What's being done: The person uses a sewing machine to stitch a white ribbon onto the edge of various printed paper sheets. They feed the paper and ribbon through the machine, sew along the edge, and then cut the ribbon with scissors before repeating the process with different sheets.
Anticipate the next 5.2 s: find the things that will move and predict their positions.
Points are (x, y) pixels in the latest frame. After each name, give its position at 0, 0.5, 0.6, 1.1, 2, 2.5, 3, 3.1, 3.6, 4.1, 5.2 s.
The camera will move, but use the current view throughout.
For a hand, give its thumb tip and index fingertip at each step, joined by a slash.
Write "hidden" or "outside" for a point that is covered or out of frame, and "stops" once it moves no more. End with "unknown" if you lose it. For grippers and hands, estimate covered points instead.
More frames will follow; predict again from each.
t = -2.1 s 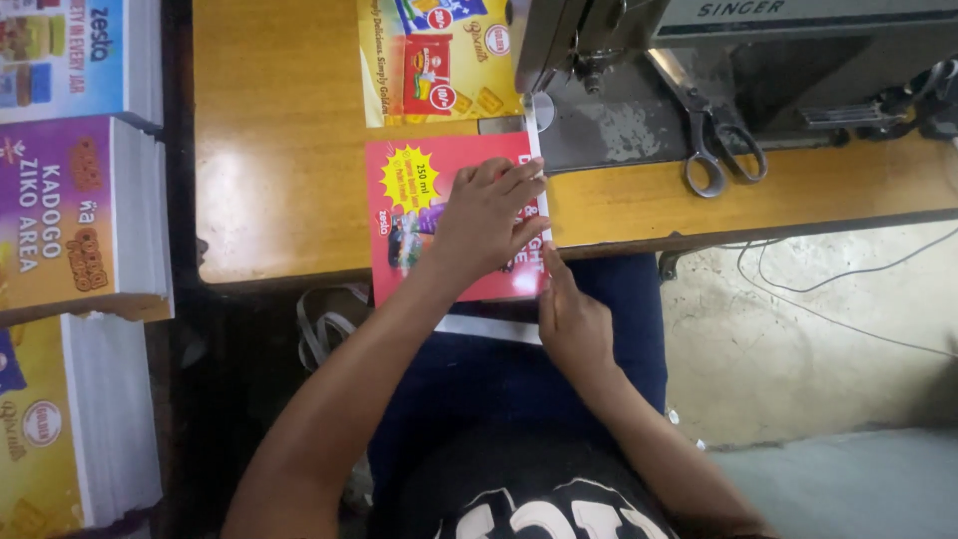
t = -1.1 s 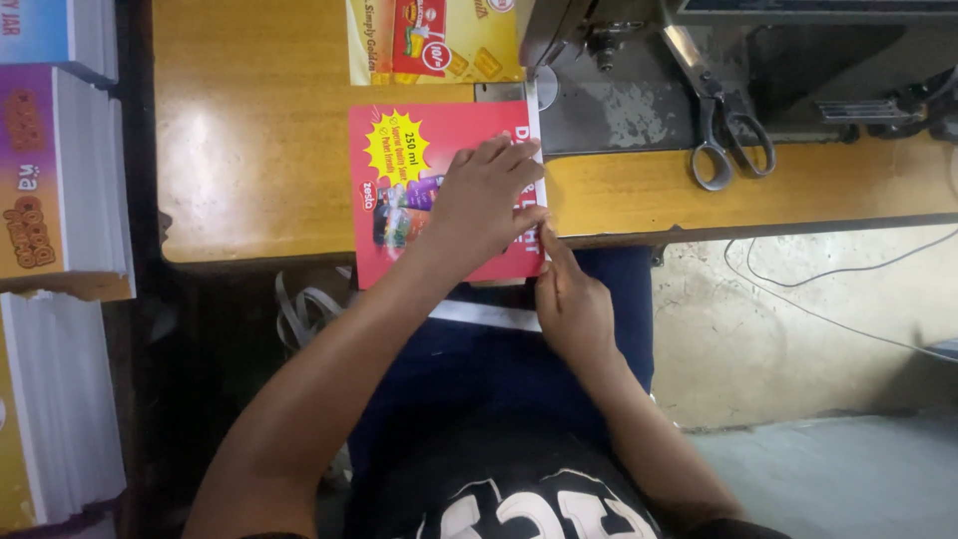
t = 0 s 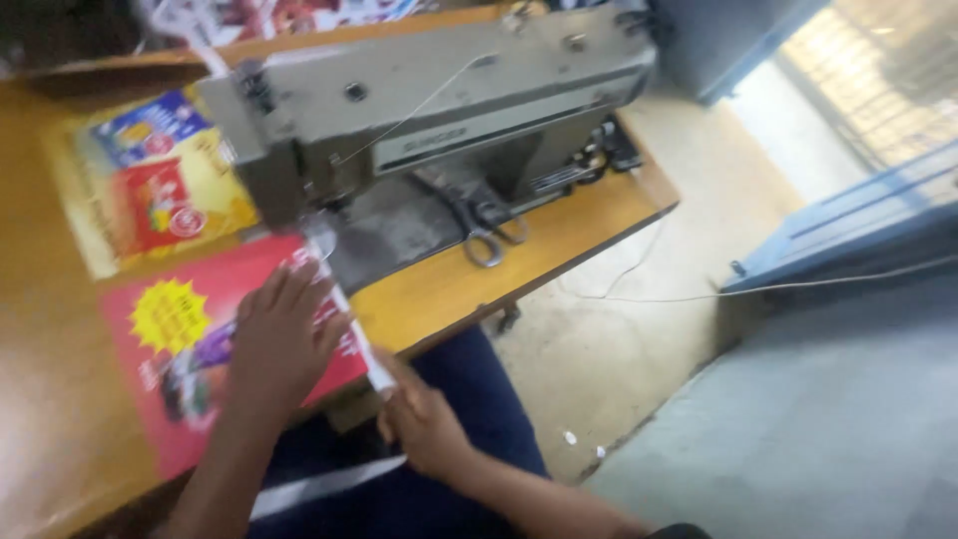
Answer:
red soy sauce printed sheet: (232, 352) (231, 357) (238, 354) (231, 342) (245, 330) (238, 329) (239, 330) (238, 332) (238, 334) (240, 330) (200, 251)
white ribbon: (367, 355) (369, 365) (372, 364) (369, 366) (364, 358) (360, 350) (359, 350) (359, 350) (355, 345) (357, 343) (320, 277)
left hand: (344, 318)/(332, 282) (345, 321)/(341, 295) (346, 321)/(340, 294) (340, 321)/(338, 295) (333, 324)/(335, 292) (352, 322)/(331, 302) (358, 328)/(330, 299) (357, 328)/(330, 300) (374, 345)/(348, 317) (371, 346)/(357, 324) (317, 294)/(322, 282)
right hand: (387, 387)/(374, 349) (388, 402)/(377, 353) (388, 401)/(378, 352) (390, 404)/(374, 354) (385, 402)/(372, 357) (397, 414)/(369, 366) (397, 416)/(371, 365) (397, 415)/(369, 366) (391, 411)/(361, 368) (389, 405)/(364, 366) (345, 316)/(334, 302)

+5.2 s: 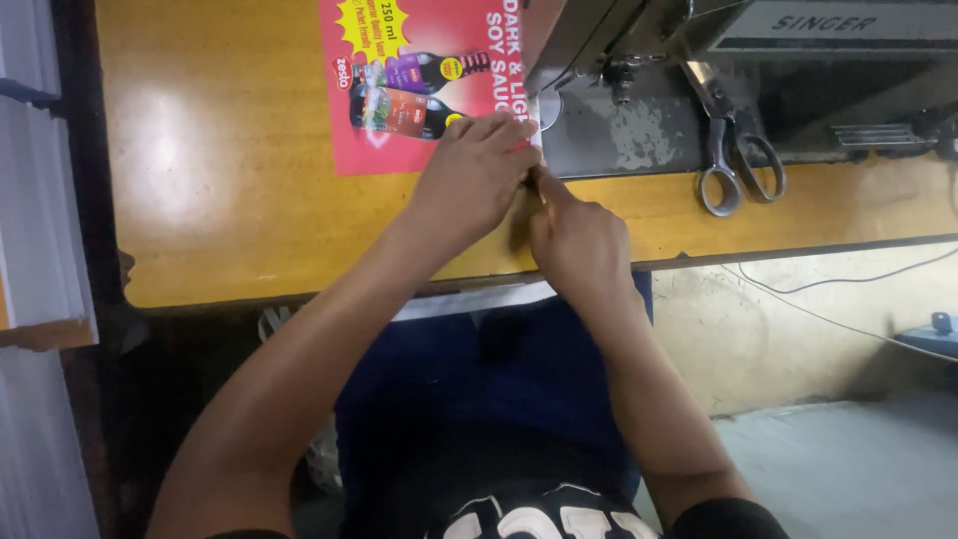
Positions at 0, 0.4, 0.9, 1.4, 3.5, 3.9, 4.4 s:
red soy sauce printed sheet: (430, 78) (427, 53) (429, 31) (434, 40) stops
white ribbon: (537, 157) (537, 140) (542, 151) (548, 217) (556, 222) (558, 213) (558, 212)
left hand: (525, 174)/(533, 162) (520, 140)/(527, 129) (521, 142)/(521, 130) (518, 200)/(511, 194) unknown
right hand: (550, 213)/(539, 191) (543, 182)/(537, 140) (541, 179)/(541, 131) (563, 274)/(559, 217) (564, 286)/(565, 232) stops

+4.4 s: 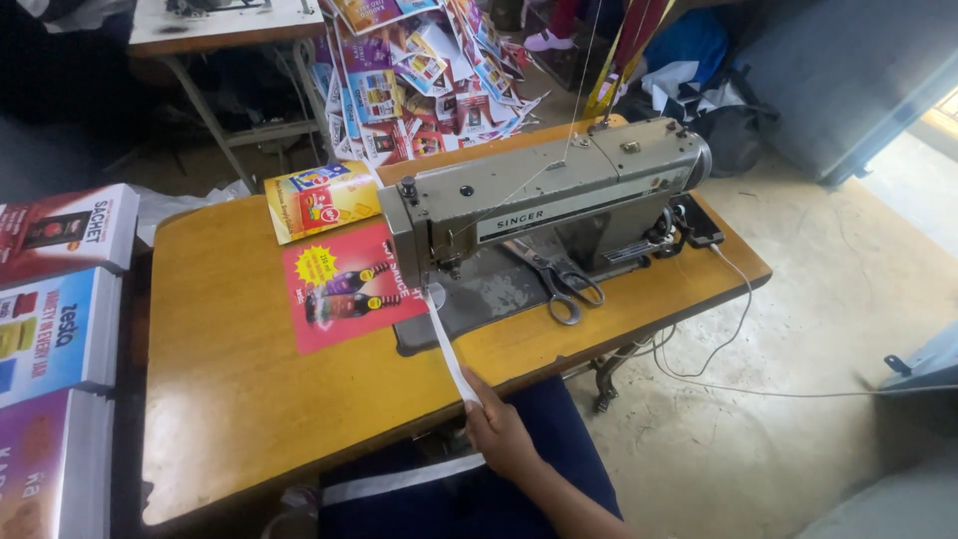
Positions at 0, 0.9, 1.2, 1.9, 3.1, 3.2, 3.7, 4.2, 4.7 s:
right hand: (469, 403)/(464, 368) (469, 408)/(465, 376) (466, 406)/(459, 373) (473, 422)/(457, 383) (482, 440)/(465, 396) (481, 438)/(466, 397) (481, 433)/(466, 396) (486, 443)/(470, 400) (475, 437)/(462, 401)

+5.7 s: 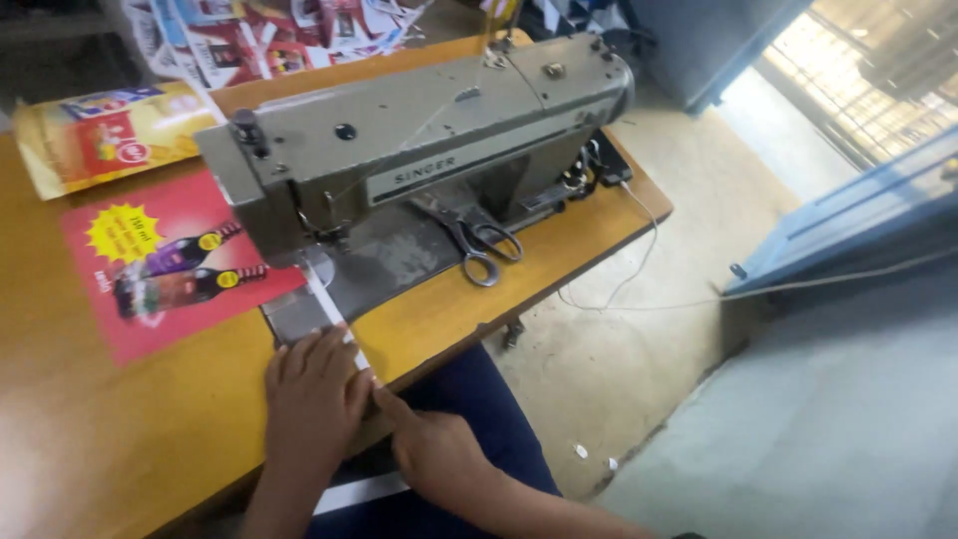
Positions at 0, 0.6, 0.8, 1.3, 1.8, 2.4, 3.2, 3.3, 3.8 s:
left hand: (365, 374)/(356, 348) (363, 354)/(344, 323) (366, 360)/(347, 327) stops

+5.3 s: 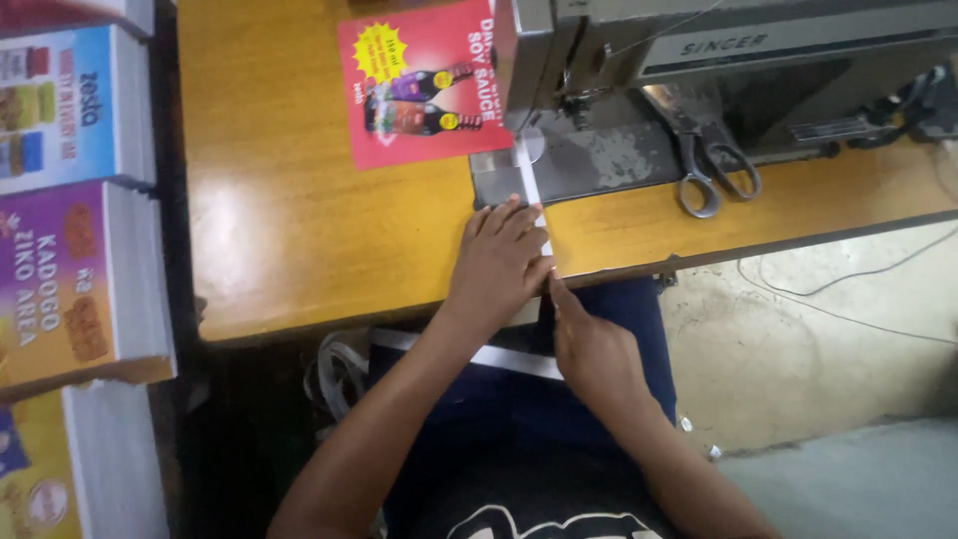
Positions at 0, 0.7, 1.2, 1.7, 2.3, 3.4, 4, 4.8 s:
white ribbon: (542, 232) (540, 230) (537, 230) (536, 219) (529, 190) (543, 244) (546, 256) (540, 243)
left hand: (558, 258)/(547, 236) (559, 273)/(549, 249) (543, 270)/(545, 254) (519, 236)/(537, 226) (516, 191)/(535, 183) (550, 219)/(537, 201) (566, 279)/(548, 245) (563, 260)/(544, 230)
right hand: (560, 320)/(551, 279) (561, 329)/(552, 291) (559, 322)/(548, 279) (553, 291)/(543, 249) (547, 245)/(536, 214) (558, 324)/(557, 274) (562, 337)/(555, 294) (559, 321)/(550, 282)

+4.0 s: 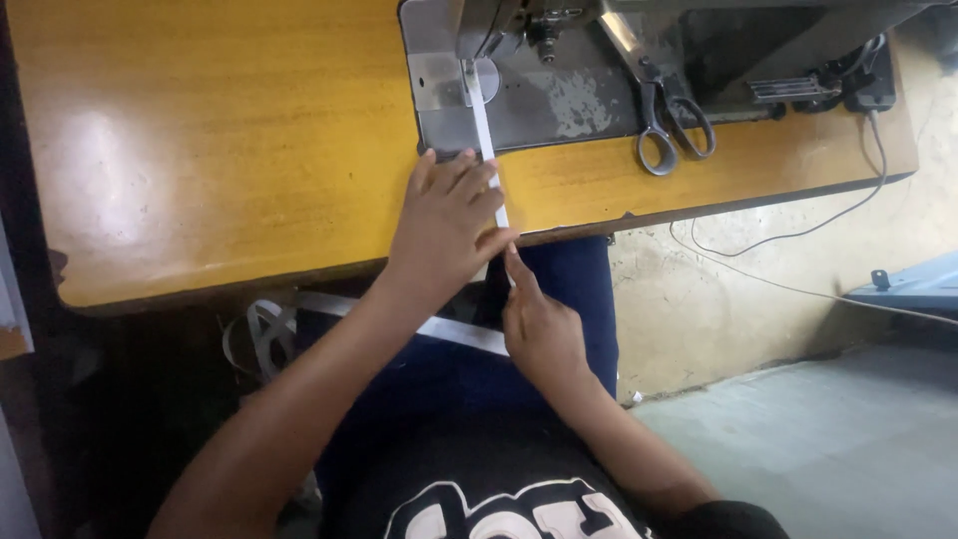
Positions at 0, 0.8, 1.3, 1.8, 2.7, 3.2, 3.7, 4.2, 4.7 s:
white ribbon: (498, 207) (494, 191) (489, 159) (487, 144) (486, 134) (490, 139) (488, 135) (490, 145) (488, 135)
left hand: (520, 232)/(502, 194) (517, 211)/(497, 177) (512, 180)/(491, 146) (501, 156)/(487, 121) outside unknown
right hand: (514, 296)/(507, 249) (512, 278)/(503, 236) (508, 252)/(499, 208) (500, 225)/(492, 189) (506, 214)/(500, 166) (504, 215)/(507, 169) (508, 206)/(506, 160) stops

